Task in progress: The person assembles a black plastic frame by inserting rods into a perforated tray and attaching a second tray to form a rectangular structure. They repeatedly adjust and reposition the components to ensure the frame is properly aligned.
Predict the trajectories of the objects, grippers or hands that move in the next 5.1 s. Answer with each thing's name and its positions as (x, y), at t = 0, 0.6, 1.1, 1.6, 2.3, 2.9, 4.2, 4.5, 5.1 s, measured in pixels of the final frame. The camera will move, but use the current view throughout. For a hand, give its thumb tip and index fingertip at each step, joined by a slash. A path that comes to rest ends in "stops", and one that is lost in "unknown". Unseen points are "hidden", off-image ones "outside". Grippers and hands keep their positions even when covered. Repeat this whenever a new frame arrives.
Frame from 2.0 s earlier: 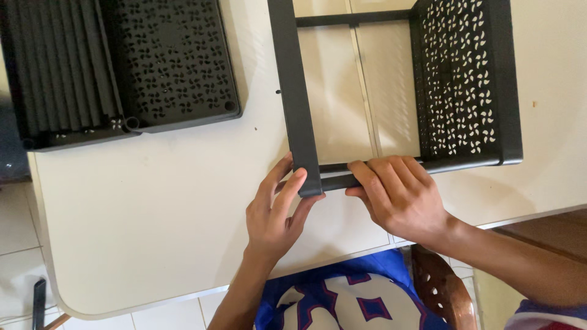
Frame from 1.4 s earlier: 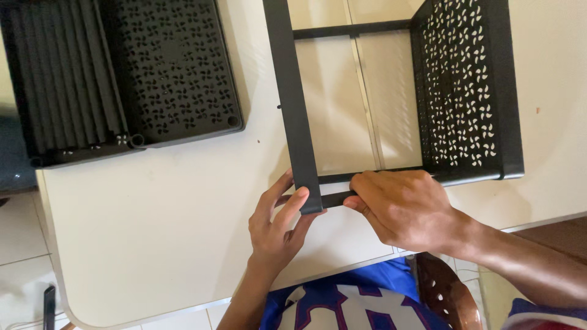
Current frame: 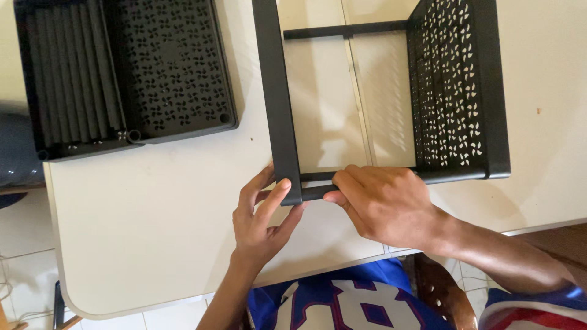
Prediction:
black plastic rack frame of trays and rods: (381, 93) (368, 77) (355, 67) (351, 68) (359, 66) (364, 64) (372, 61) (365, 62) (365, 65)
left hand: (303, 200)/(288, 180) (365, 207)/(387, 187) (417, 181)/(424, 153) (419, 187)/(393, 163) (422, 175)/(408, 152) (422, 177)/(412, 159) (432, 168)/(426, 149) (427, 167)/(408, 154) (426, 173)/(408, 165)
right hand: (328, 200)/(350, 191) (424, 178)/(438, 153) (477, 172)/(500, 138) (475, 169)/(491, 142) (474, 166)/(493, 139) (473, 166)/(493, 138) stops

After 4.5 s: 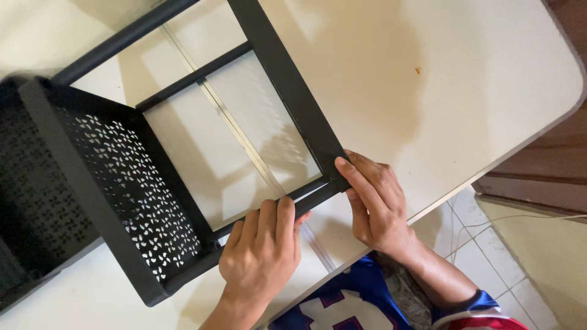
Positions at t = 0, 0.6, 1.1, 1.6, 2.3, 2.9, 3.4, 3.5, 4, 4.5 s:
black plastic rack frame of trays and rods: (191, 140) (193, 142) (189, 142) (189, 144) (193, 146) (195, 143) (208, 142) (211, 146) (203, 164) (209, 166)
left hand: (303, 208)/(280, 201) (305, 214)/(288, 210) (309, 206)/(285, 191) (311, 214)/(293, 216) (314, 212)/(292, 192) (310, 220)/(300, 194) (213, 279)/(190, 268) (200, 287)/(170, 276) (192, 289)/(158, 285) (204, 286)/(175, 282)
right hand: (349, 185)/(344, 160) (348, 184)/(342, 160) (343, 189)/(338, 163) (343, 188)/(340, 166) (350, 181)/(344, 162) (358, 180)/(348, 160) (286, 231)/(277, 226) (263, 245)/(251, 241) (219, 274)/(205, 256) (216, 278)/(215, 263)

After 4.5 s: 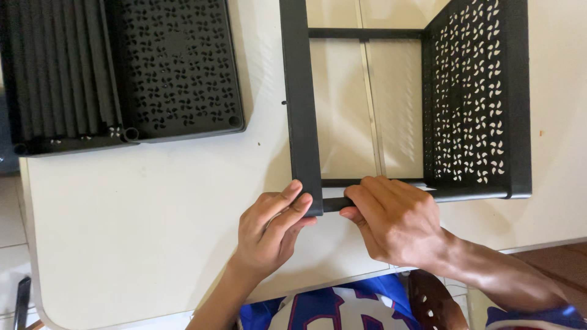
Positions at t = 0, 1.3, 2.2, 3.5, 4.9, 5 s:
black plastic rack frame of trays and rods: (405, 101) (405, 100) (405, 99) (408, 99) (416, 94) (416, 92)
left hand: (313, 214)/(309, 197) (310, 211)/(303, 198) (311, 211)/(306, 196) (309, 209)/(308, 195) (318, 208)/(322, 189) (337, 215)/(352, 195)
right hand: (345, 210)/(353, 196) (338, 209)/(347, 197) (338, 206)/(351, 202) (332, 210)/(345, 202) (372, 205)/(372, 179) (392, 202)/(396, 177)

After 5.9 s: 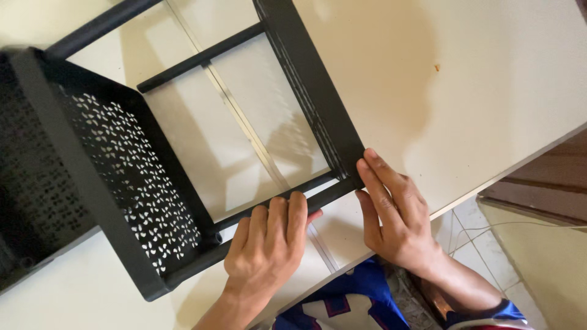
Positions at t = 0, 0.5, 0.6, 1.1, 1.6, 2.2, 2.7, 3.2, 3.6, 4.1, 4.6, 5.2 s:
black plastic rack frame of trays and rods: (197, 128) (201, 126) (201, 125) (206, 124) (198, 126) (238, 120) (248, 123) (238, 117) (227, 173) (145, 262) (122, 294) (122, 280)
left hand: (316, 208)/(290, 189) (317, 210)/(294, 210) (317, 211)/(295, 212) (335, 212)/(321, 183) (329, 201)/(311, 186) (246, 254)/(223, 248) (211, 265)/(157, 262) (222, 267)/(175, 249) (151, 312)/(76, 300) outside outside outside
right hand: (365, 189)/(364, 161) (364, 187)/(361, 165) (362, 188)/(361, 165) (362, 192)/(364, 165) (361, 193)/(360, 169) (369, 200)/(413, 166) (354, 206)/(392, 172) (353, 205)/(385, 171) (369, 214)/(434, 175) (372, 235)/(437, 160) (368, 229)/(401, 140) (241, 281)/(244, 263)

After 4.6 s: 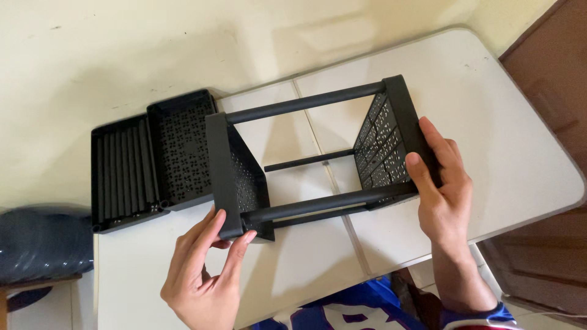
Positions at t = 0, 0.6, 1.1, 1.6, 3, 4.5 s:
black plastic rack frame of trays and rods: (316, 160) (318, 155) (312, 151) (308, 152) (310, 150) (312, 150)
left hand: (248, 233)/(220, 209) (261, 233)/(225, 211) (261, 233)/(227, 213) (253, 233)/(223, 214) (260, 234)/(228, 217) (259, 236)/(235, 218)
right hand: (411, 155)/(424, 124) (356, 171)/(353, 171) (286, 217)/(276, 200) (289, 219)/(280, 204) (292, 220)/(289, 197) (286, 224)/(292, 208)

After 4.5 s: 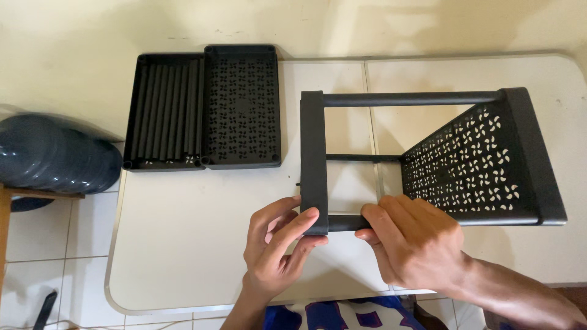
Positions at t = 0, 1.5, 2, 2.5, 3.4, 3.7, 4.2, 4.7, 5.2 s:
right hand: (359, 229)/(372, 214) (351, 228)/(370, 212) (353, 229)/(376, 215) (354, 229)/(376, 220) (355, 224)/(369, 217) (350, 227)/(362, 206) (349, 221)/(368, 208) (347, 223)/(367, 217) (348, 225)/(373, 206)

